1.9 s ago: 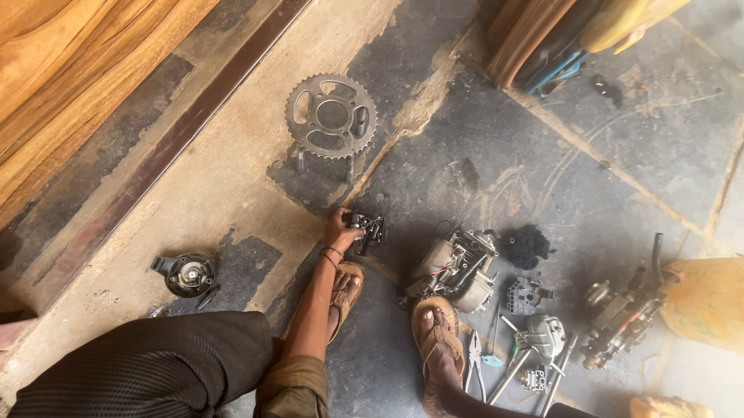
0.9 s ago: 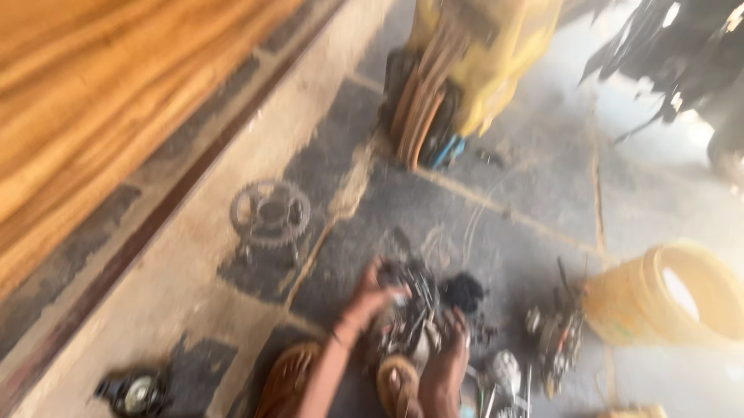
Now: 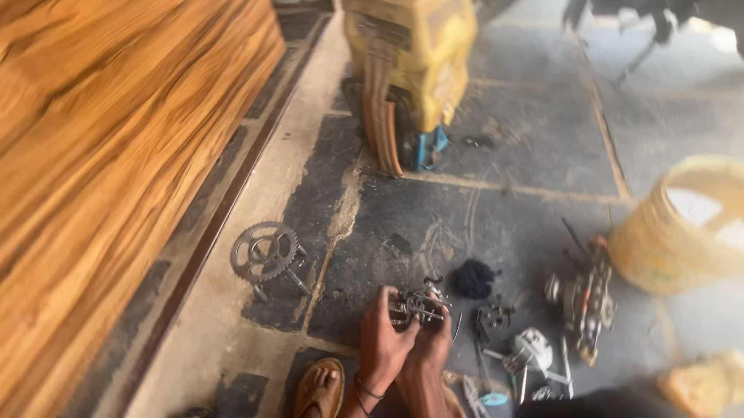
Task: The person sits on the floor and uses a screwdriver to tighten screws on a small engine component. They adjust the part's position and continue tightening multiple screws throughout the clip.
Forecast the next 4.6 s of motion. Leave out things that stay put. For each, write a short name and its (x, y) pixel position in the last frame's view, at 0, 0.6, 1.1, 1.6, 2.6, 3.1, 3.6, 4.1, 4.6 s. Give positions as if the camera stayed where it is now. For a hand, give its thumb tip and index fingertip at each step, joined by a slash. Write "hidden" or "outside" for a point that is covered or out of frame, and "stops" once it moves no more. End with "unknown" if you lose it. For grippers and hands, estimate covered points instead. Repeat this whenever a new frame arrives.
black and metal carburetor assembly: (413, 309) (425, 311) (391, 281) (338, 245) (349, 241) (365, 252) (420, 255) (429, 283) (432, 294)
left hand: (417, 316)/(400, 297) (422, 320)/(415, 298) (397, 290)/(375, 273) (347, 254)/(318, 244) (352, 250)/(333, 241) (366, 257)/(342, 231) (415, 258)/(402, 230) (419, 280)/(413, 268) (418, 292)/(417, 280)
right hand: (442, 310)/(430, 295) (440, 310)/(430, 300) (453, 310)/(445, 303) (400, 386)/(399, 393) outside (425, 317)/(416, 325) (452, 259)/(453, 271) (451, 291)/(451, 298) (451, 303)/(452, 308)

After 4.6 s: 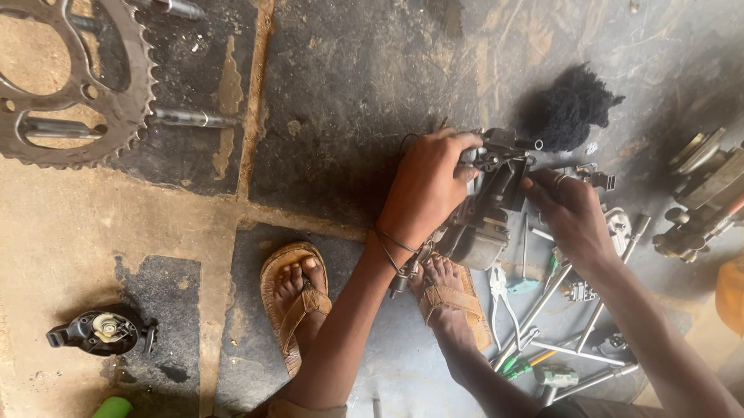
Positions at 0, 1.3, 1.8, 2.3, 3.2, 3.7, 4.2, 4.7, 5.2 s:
right hand: (525, 183)/(517, 180) (520, 182)/(515, 184) (517, 177)/(511, 186) (528, 177)/(514, 194) (552, 141)/(530, 155) (541, 120)/(526, 148) (509, 147)/(501, 156) (505, 146)/(508, 151) (516, 171)/(521, 174)

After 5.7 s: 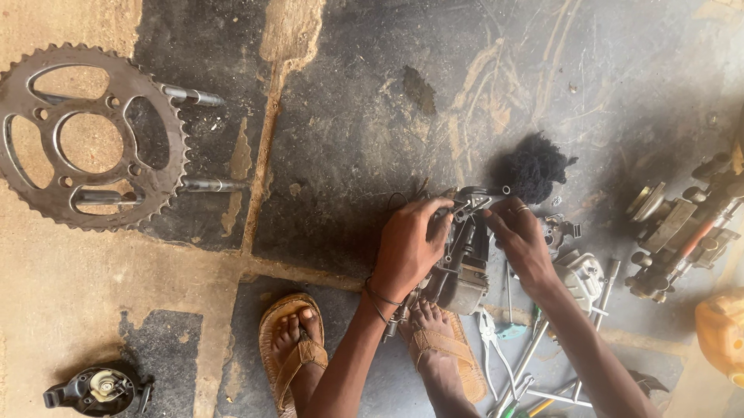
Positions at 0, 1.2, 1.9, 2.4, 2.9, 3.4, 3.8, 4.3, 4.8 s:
left hand: (451, 215)/(448, 203) (438, 246)/(440, 192) (462, 232)/(449, 190) (478, 205)/(495, 205) (486, 224)/(518, 229) (489, 230)/(524, 227) (479, 237)/(517, 218) (435, 225)/(486, 208) (446, 238)/(490, 207)
right hand: (485, 212)/(489, 216) (465, 237)/(484, 211) (531, 239)/(517, 228) (530, 248)/(508, 234) (512, 260)/(498, 235) (550, 267)/(550, 232) (565, 278)/(558, 258) (559, 282)/(551, 254) (548, 247)/(544, 228)

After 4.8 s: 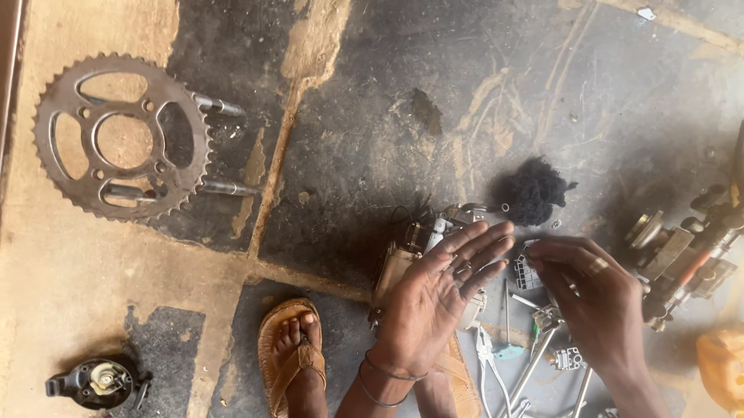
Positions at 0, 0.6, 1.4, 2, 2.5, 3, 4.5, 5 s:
left hand: (441, 250)/(483, 223) (384, 250)/(407, 272) (379, 256)/(410, 240) (403, 261)/(402, 261) (417, 266)/(412, 270) (418, 270)/(417, 267) (408, 267)/(406, 260) (406, 268)/(405, 262)
right hand: (540, 266)/(535, 247) (465, 204)/(455, 195) (447, 207)/(441, 204) (459, 196)/(455, 201) (448, 204)/(444, 205) (454, 204)/(451, 204) (448, 202)/(438, 205) (456, 193)/(448, 205)

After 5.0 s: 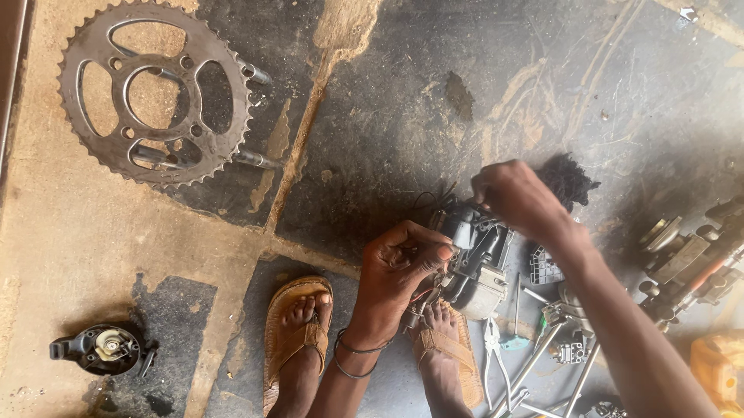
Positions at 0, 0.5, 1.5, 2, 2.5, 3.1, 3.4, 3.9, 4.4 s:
left hand: (446, 255)/(443, 248) (444, 249)/(442, 246) (464, 219)/(468, 217) (458, 218)/(465, 212) (445, 217)/(456, 211) (424, 216)/(435, 209) (419, 210)/(433, 205) (427, 221)/(468, 204) (457, 238)/(501, 227)
right hand: (488, 185)/(477, 196) (475, 200)/(464, 198) (488, 214)/(479, 210) (492, 212)/(477, 213) (480, 200)/(472, 210) (473, 201)/(479, 203) (473, 203)/(476, 201) (501, 227)/(491, 218) (490, 285)/(487, 268)

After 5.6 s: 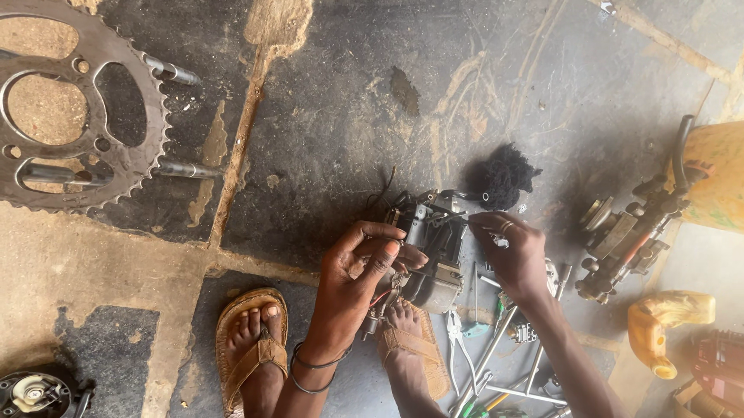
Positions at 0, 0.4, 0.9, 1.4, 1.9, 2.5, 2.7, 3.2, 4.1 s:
teal-handled screwdriver: (475, 310) (475, 310) (475, 310) (475, 310) (475, 310) (475, 310) (475, 310) (475, 310) (513, 279)
left hand: (394, 246)/(402, 239) (393, 245)/(401, 234) (404, 250)/(410, 238) (414, 253)/(422, 239) (436, 267)/(434, 253) (416, 258)/(421, 252) (418, 254)/(421, 250) (418, 259)/(420, 253) (427, 250)/(433, 239)
right hand: (477, 227)/(473, 215) (475, 226)/(466, 216) (481, 216)/(470, 215) (479, 232)/(463, 214) (487, 228)/(457, 214) (500, 240)/(496, 222) (504, 251)/(503, 232) (476, 326)/(475, 292) (526, 284)/(517, 273)

